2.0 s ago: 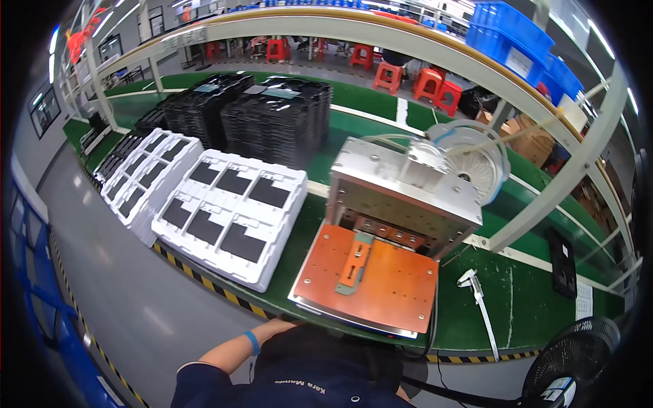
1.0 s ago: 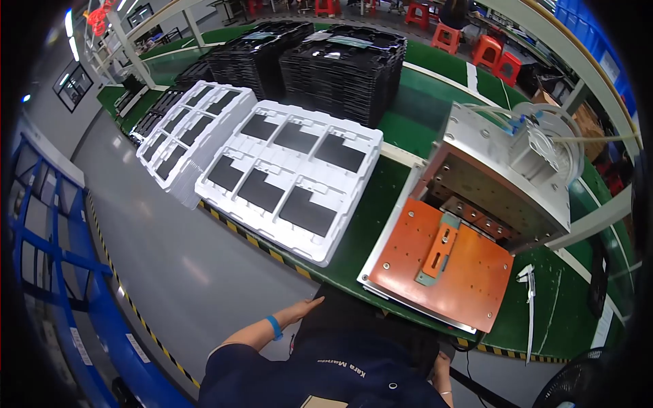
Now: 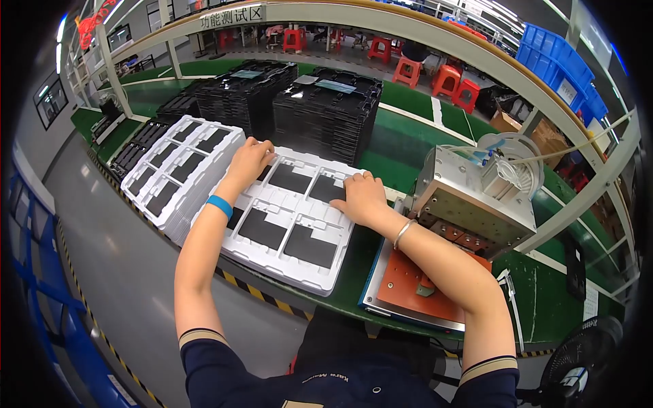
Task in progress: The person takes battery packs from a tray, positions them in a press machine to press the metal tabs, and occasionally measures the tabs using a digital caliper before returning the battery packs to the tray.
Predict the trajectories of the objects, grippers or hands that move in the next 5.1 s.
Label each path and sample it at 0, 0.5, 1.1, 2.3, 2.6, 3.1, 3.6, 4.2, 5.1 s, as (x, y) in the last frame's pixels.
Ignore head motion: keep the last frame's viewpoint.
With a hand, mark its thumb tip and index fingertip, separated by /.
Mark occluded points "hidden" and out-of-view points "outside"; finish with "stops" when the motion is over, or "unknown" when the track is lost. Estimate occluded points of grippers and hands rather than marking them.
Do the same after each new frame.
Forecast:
black L-shaped battery pack: (328, 190) (330, 185) (453, 284) (446, 282) (445, 281) (447, 269) (446, 275) (446, 276) (455, 271)
black L-shaped battery pack: (263, 172) (258, 168) (315, 206) (310, 198) stops
left hand: (273, 156)/(269, 153) (274, 141)/(264, 148) (355, 183)/(342, 184) (411, 295)/(422, 284) (412, 292)/(422, 281) stops
right hand: (333, 204)/(348, 186) (338, 197)/(344, 178) (461, 287)/(467, 273) (455, 279)/(459, 257) (451, 297)/(459, 275) (453, 284)/(460, 266) (453, 285)/(460, 267) (453, 284)/(460, 268) (458, 284)/(468, 267)

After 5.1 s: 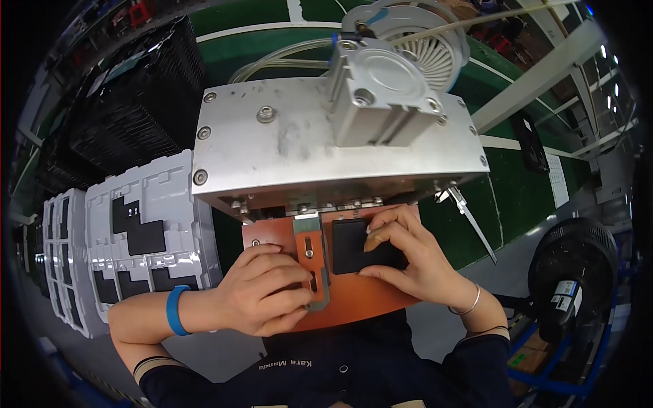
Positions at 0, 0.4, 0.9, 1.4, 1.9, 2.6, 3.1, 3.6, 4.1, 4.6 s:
black L-shaped battery pack: (357, 248) (374, 345) (345, 258) (329, 255) (335, 273) (336, 272) (334, 271) (326, 273) (89, 228) (97, 224)
silver digital caliper: (467, 213) (467, 213) (464, 208) (480, 221) (415, 259) (411, 258) (404, 267) (413, 262) (469, 205) (462, 202)
left hand: (300, 310)/(307, 298) (314, 293)/(323, 288) (336, 272)/(341, 267) (334, 274)/(336, 254) (341, 289)/(347, 270) (342, 289)/(348, 268) (339, 287)/(346, 265) (334, 295)/(342, 274) (85, 238)/(85, 211) (108, 235)/(99, 215)
right hand: (368, 271)/(373, 248) (394, 337)/(402, 335) (466, 222)/(472, 202) (479, 246)/(490, 221) (420, 285)/(441, 251) (414, 286)/(438, 251) (409, 295)/(433, 260) (420, 293)/(444, 260) (466, 214)/(473, 202) (459, 212)/(467, 201)

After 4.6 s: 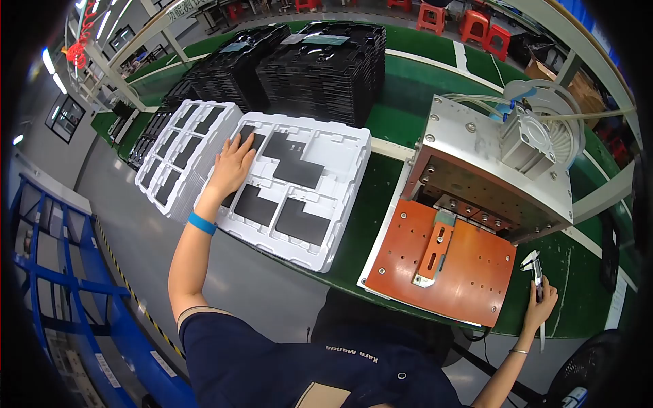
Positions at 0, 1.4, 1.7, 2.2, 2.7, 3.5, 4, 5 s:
black L-shaped battery pack: (299, 168) (475, 276) (457, 273) (465, 271) (460, 264) (463, 261) (467, 247) (465, 253)
left hand: (252, 154)/(251, 136) (464, 306)/(497, 287) (428, 310)/(461, 280) (414, 308)/(446, 274) (412, 322)/(446, 279) (414, 317)/(445, 279) (421, 307)/(451, 262) (424, 301)/(449, 269)
right hand: (535, 285)/(544, 278) (536, 279)/(547, 271) (486, 269)/(489, 258) (458, 297)/(473, 271) (466, 258)/(466, 239) (468, 270)/(478, 246) (463, 275)/(475, 253) (463, 275)/(475, 258)

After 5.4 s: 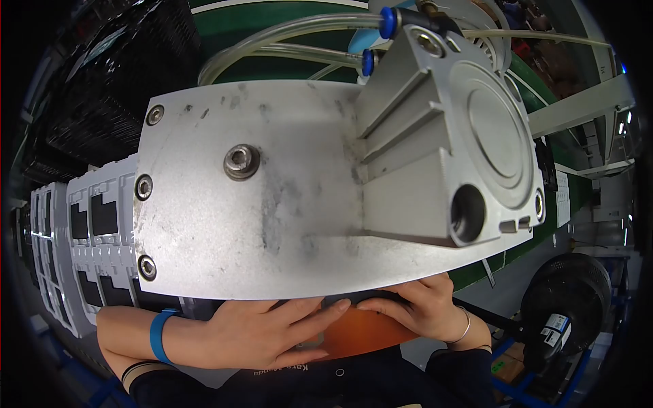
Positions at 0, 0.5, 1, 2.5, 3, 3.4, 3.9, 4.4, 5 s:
black L-shaped battery pack: (347, 298) (355, 279) (366, 293) hidden hidden (140, 213) stops
black L-shaped battery pack: (104, 215) (104, 215) (104, 215) (98, 217) (231, 374) (359, 324) (348, 326) (350, 324) (357, 297)
black L-shaped battery pack: (115, 292) (115, 292) (115, 292) (128, 302) (162, 259) (145, 251) stops
left hand: (318, 358)/(337, 312) (323, 355)/(340, 308) (305, 354)/(311, 316) (125, 285)/(116, 292) (164, 239)/(149, 240) (243, 332)/(217, 339) (318, 379)/(336, 341) (316, 377)/(334, 341) (316, 382)/(337, 322)
right hand: (363, 308)/(371, 283) (365, 304)/(374, 287) (375, 328)/(389, 305) (107, 224)/(107, 196) (284, 374)/(263, 374) (372, 312)/(376, 303) (357, 311)/(344, 295) (354, 308)/(340, 294) (368, 320)/(373, 298)

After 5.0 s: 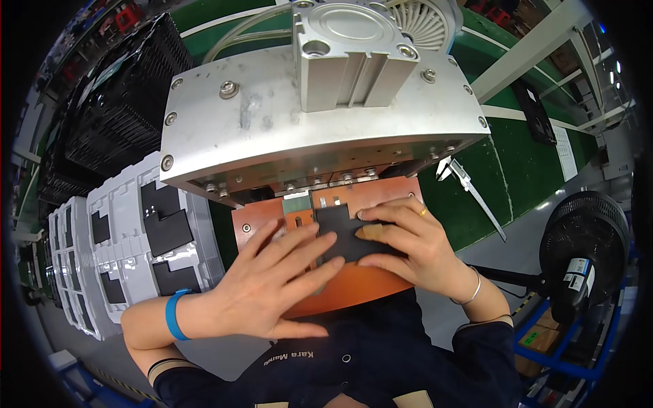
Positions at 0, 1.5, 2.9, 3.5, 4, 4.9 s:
black L-shaped battery pack: (349, 235) (339, 220) (363, 282) (285, 310) (286, 317) (236, 260)
left hand: (324, 334)/(335, 264) (328, 313)/(337, 255) (330, 306)/(327, 274) (271, 311)/(266, 319) (288, 309)/(282, 307) (262, 263)/(268, 246)
right hand: (368, 262)/(365, 235) (358, 251)/(374, 232) (380, 275)/(399, 253) (356, 224)/(352, 193) (352, 274)/(352, 251) (469, 198)/(473, 177)

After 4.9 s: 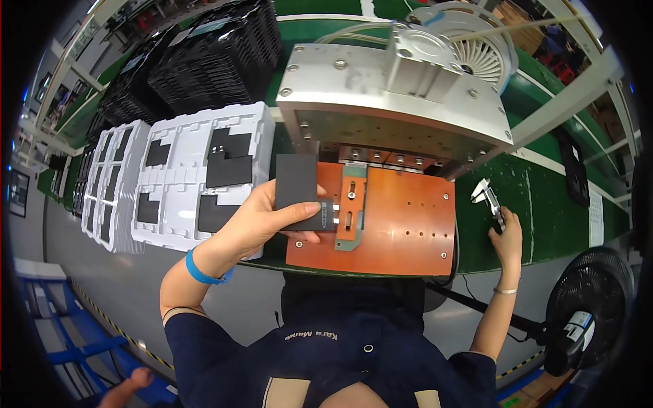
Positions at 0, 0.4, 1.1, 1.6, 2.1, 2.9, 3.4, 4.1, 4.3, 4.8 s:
black L-shaped battery pack: (300, 190) (320, 199) (338, 208) (339, 208) (339, 206) (339, 205) (180, 139) (192, 150) stops
silver digital caliper: (496, 209) (504, 213) (432, 224) (430, 222) (427, 220) (421, 230) (511, 217) (499, 211) (498, 205) (498, 205)
left hand: (315, 205)/(321, 198) (335, 218)/(342, 211) (349, 227)/(353, 224) (350, 228)/(354, 223) (350, 226)/(354, 221) (350, 226)/(354, 217) (176, 151)/(183, 136) (182, 173)/(194, 150) (244, 203)/(256, 170) (234, 191)/(243, 164)
right hand: (496, 228)/(503, 209) (504, 227)/(512, 217) (430, 248)/(444, 209) (426, 242)/(441, 206) (425, 240)/(440, 206) (421, 250)/(434, 216) (503, 228)/(517, 207) (493, 212)/(503, 201) (487, 230)/(493, 218) (393, 317)/(396, 319)

